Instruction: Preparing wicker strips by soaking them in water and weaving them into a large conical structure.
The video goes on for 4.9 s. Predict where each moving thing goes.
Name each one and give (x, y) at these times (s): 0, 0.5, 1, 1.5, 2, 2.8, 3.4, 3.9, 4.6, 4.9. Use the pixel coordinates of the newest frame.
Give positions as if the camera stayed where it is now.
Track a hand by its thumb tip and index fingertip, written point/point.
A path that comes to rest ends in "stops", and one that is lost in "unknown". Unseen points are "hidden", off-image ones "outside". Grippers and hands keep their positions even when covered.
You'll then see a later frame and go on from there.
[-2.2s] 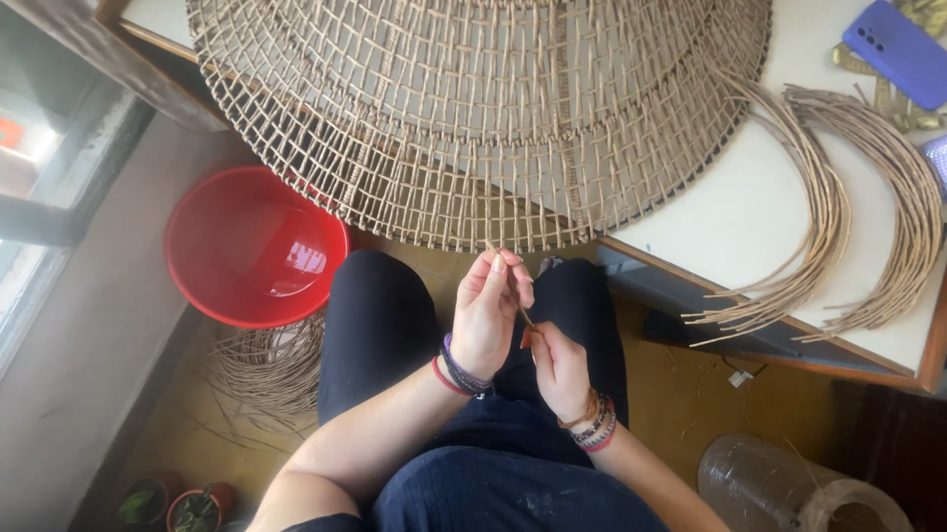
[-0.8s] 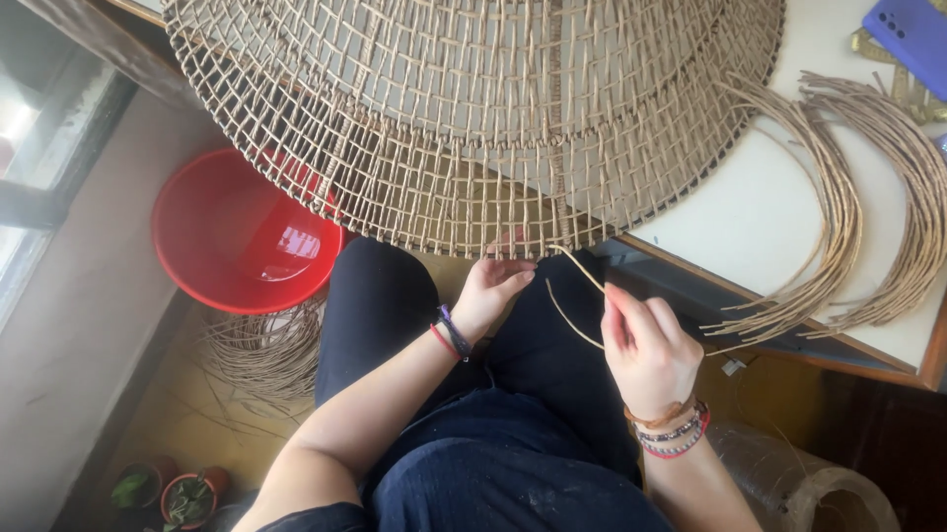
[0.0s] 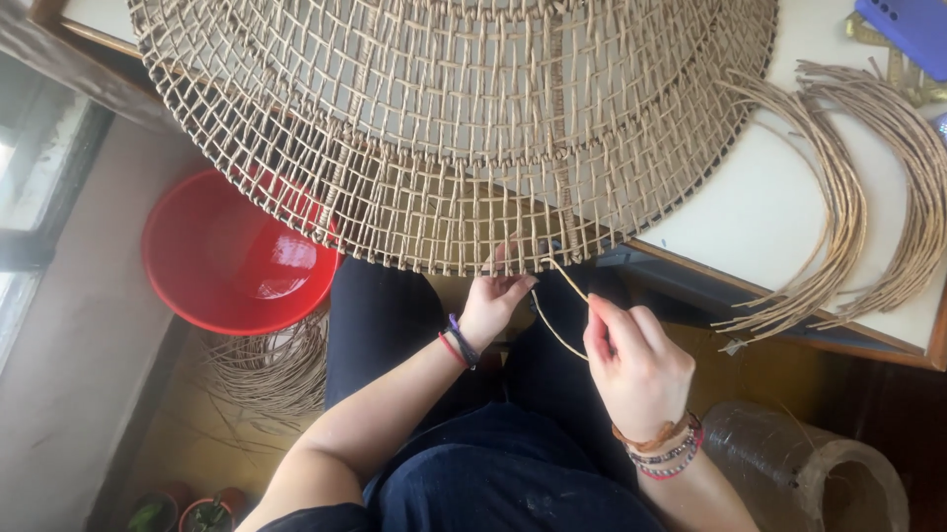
thin wicker strip: (584, 299) (545, 322) (565, 324) (628, 303) (615, 324) (609, 286) (601, 268) (606, 275) (558, 331) (547, 337)
left hand: (531, 279)/(523, 248) (540, 285)/(530, 290) (534, 360)/(519, 364) (576, 242)/(562, 248) (545, 295)/(567, 276) (531, 219)/(536, 267) (515, 196)/(531, 241) (515, 197)/(534, 240) (501, 300)/(507, 333) (506, 322)/(503, 354)
right hand: (597, 305)/(591, 303) (545, 278)/(548, 272) (557, 320)/(536, 307) (580, 280)/(595, 264) (561, 295)/(552, 304) (564, 290)/(561, 293) (559, 301)/(561, 305) (559, 309)/(557, 314) (537, 283)/(524, 237) (548, 263)/(524, 219)

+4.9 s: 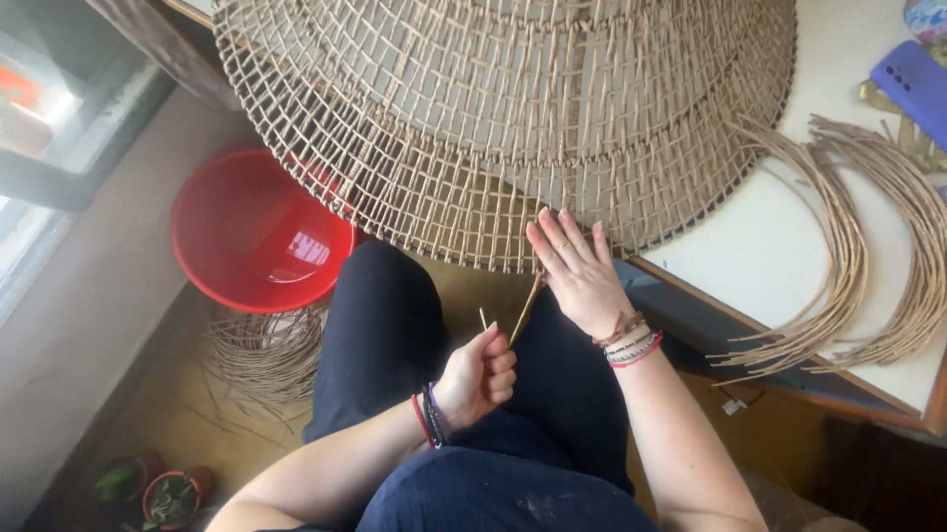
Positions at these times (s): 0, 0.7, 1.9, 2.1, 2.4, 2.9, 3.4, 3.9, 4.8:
large conical woven wicker structure: (503, 106) (503, 106) (498, 79) (527, 121) stops
thin wicker strip: (525, 310) (551, 343) stops
thin wicker strip: (826, 236) (826, 236) (826, 236) (801, 300) (814, 303) (683, 351) (510, 372) (490, 376) (573, 342)
left hand: (497, 324)/(489, 354) (420, 305)/(430, 268) (315, 173)/(347, 168) (348, 214)/(309, 188) (517, 315)/(538, 318) (536, 389)/(587, 358) (466, 329)/(499, 319) (463, 307)/(479, 331) (486, 307)/(482, 279)
right hand: (546, 276)/(528, 227) (552, 277)/(552, 243) (726, 327)/(731, 321) (786, 306)/(806, 287) (800, 302)/(814, 305) (677, 353)/(665, 369) (529, 384)/(517, 400) (506, 397)/(499, 400) (595, 364)/(584, 337)

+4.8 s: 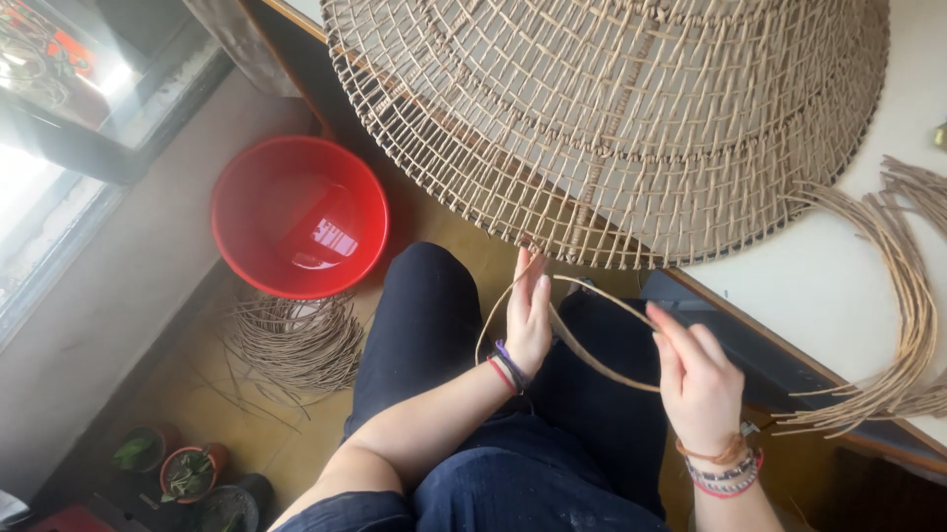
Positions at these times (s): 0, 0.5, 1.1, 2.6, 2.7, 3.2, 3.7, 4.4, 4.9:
thin wicker strip: (639, 315) (596, 264) (525, 328) (557, 277) (550, 281) (541, 263) (540, 261) (521, 264) (515, 269)
left hand: (543, 281)/(535, 255) (551, 253)/(541, 248) (546, 261)/(551, 261) (546, 250)/(569, 236) (549, 275)/(571, 248) (528, 192)/(526, 230) (530, 183)/(536, 224) (498, 272)/(502, 300) (489, 275)/(490, 330)
right hand: (662, 336)/(653, 310) (613, 278)/(608, 268) (553, 254)/(552, 228) (564, 264)/(551, 269) (566, 263)/(553, 272) (550, 281)/(540, 304) (544, 288)/(537, 313) (593, 279)/(574, 281) (540, 208)/(540, 165)

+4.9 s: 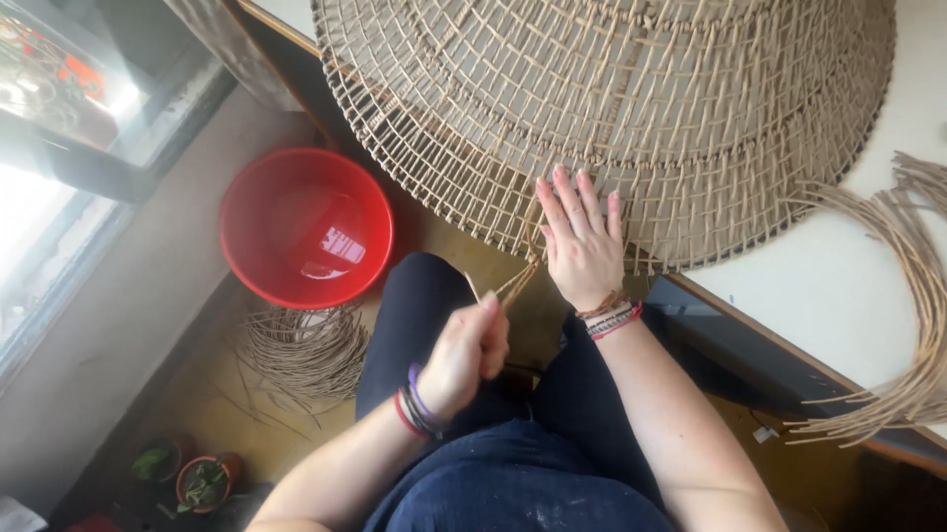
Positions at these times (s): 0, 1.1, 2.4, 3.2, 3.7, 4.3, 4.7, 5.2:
thin wicker strip: (515, 285) (514, 306) stops
thin wicker strip: hidden hidden outside (599, 365) (609, 354) (631, 313) (590, 284) (548, 304)
left hand: (489, 293)/(491, 348) (669, 398)/(698, 398) (705, 390)/(714, 343) (590, 336)/(607, 374) (604, 310)/(616, 340) (530, 278)/(535, 270) (539, 284)/(525, 265) (550, 352)/(547, 372)
right hand: (539, 222)/(538, 180) (821, 331)/(828, 323) outside (614, 379)/(616, 380) (620, 378)/(607, 392) (647, 332)/(642, 316) (601, 300)/(596, 290) (559, 326)/(540, 327)

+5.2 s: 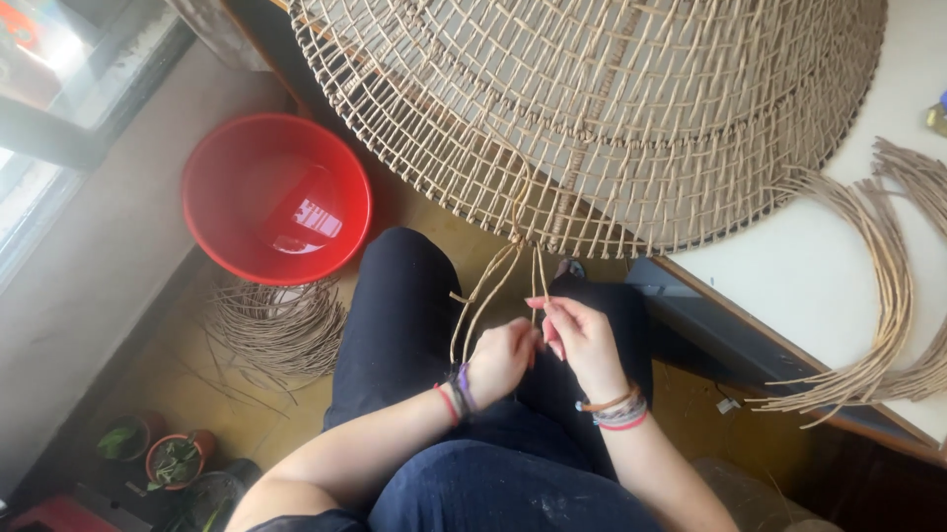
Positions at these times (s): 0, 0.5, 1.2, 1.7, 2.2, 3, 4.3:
thin wicker strip: (539, 281) (551, 263) (535, 263) (534, 261) (535, 261) (489, 267) (505, 281)
left hand: (539, 329)/(536, 349) (558, 244)/(546, 220) (523, 188)/(530, 236) (484, 130)/(502, 181) (490, 142)/(514, 197) (456, 277)/(445, 320) (711, 380)/(733, 379)
right hand: (551, 304)/(530, 304) (556, 271)/(559, 257) (539, 269)/(541, 267) (535, 281)/(546, 290) (535, 289)/(540, 288) (541, 197)/(541, 153) (893, 297)/(895, 301)

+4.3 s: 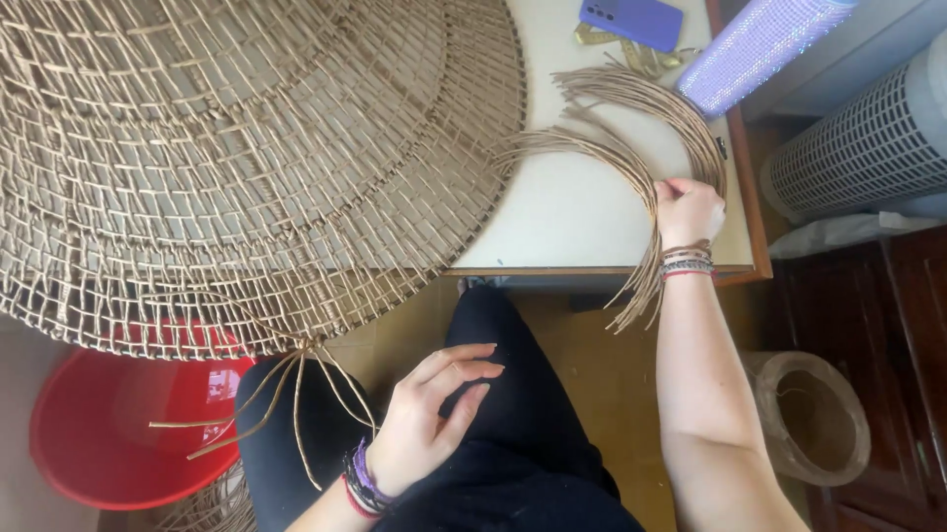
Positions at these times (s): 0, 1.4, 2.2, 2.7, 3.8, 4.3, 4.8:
thin wicker strip: (653, 189) (376, 436) (441, 344) (384, 330) (352, 369) (341, 367) (326, 361)
left hand: (481, 385)/(499, 372) (292, 434)/(326, 452) (338, 343)/(385, 327) (338, 349)/(347, 333) (390, 421)/(388, 430) (318, 337)/(289, 301) (258, 316)/(290, 360)
right hand: (660, 181)/(665, 182) (416, 423)/(410, 436) (475, 364)/(475, 375) (382, 360)/(374, 349) (374, 401)/(353, 385) (353, 356)/(351, 352) (352, 348)/(351, 353)

